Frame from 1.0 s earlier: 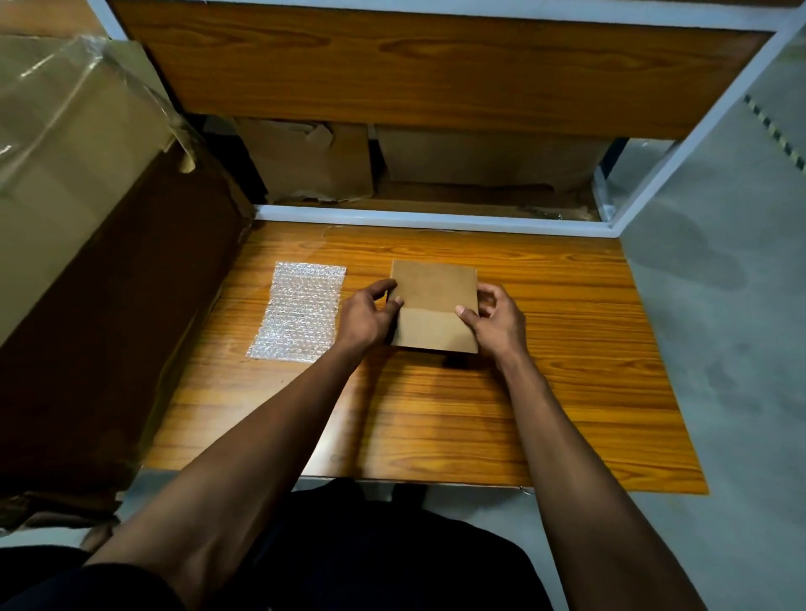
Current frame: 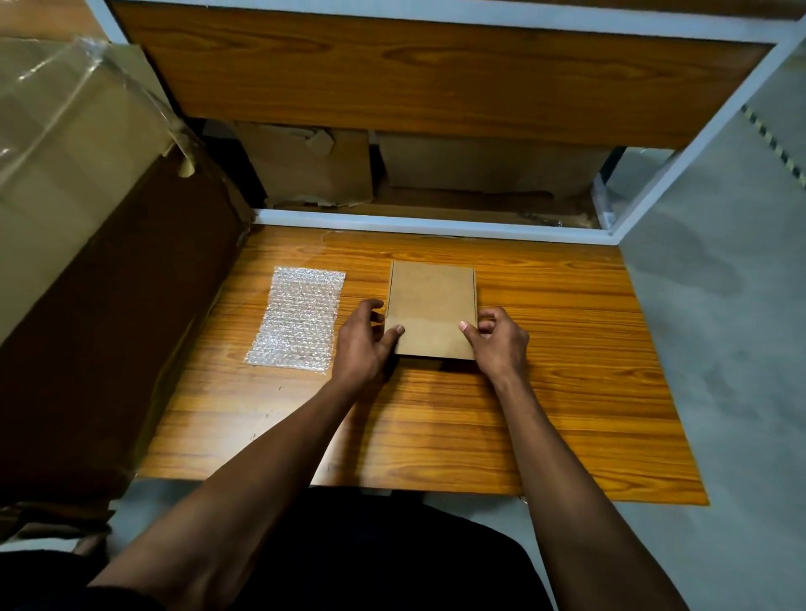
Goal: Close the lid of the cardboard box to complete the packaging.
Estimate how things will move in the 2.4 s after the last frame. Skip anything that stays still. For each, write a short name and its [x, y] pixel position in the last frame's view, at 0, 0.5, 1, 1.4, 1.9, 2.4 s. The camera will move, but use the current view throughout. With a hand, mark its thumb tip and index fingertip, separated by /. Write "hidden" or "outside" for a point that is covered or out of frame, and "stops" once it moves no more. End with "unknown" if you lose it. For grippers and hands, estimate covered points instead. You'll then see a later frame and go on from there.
small brown cardboard box: [432, 309] [433, 309] [434, 300] [435, 294] [435, 288] [435, 281]
left hand: [402, 326]/[381, 303] [389, 334]/[393, 305] [393, 334]/[404, 300] [410, 333]/[427, 292] [416, 327]/[423, 289] [415, 316]/[425, 280]
right hand: [462, 324]/[481, 314] [466, 344]/[474, 301] [465, 342]/[467, 302] [449, 339]/[447, 283] [449, 335]/[449, 286] [460, 323]/[447, 279]

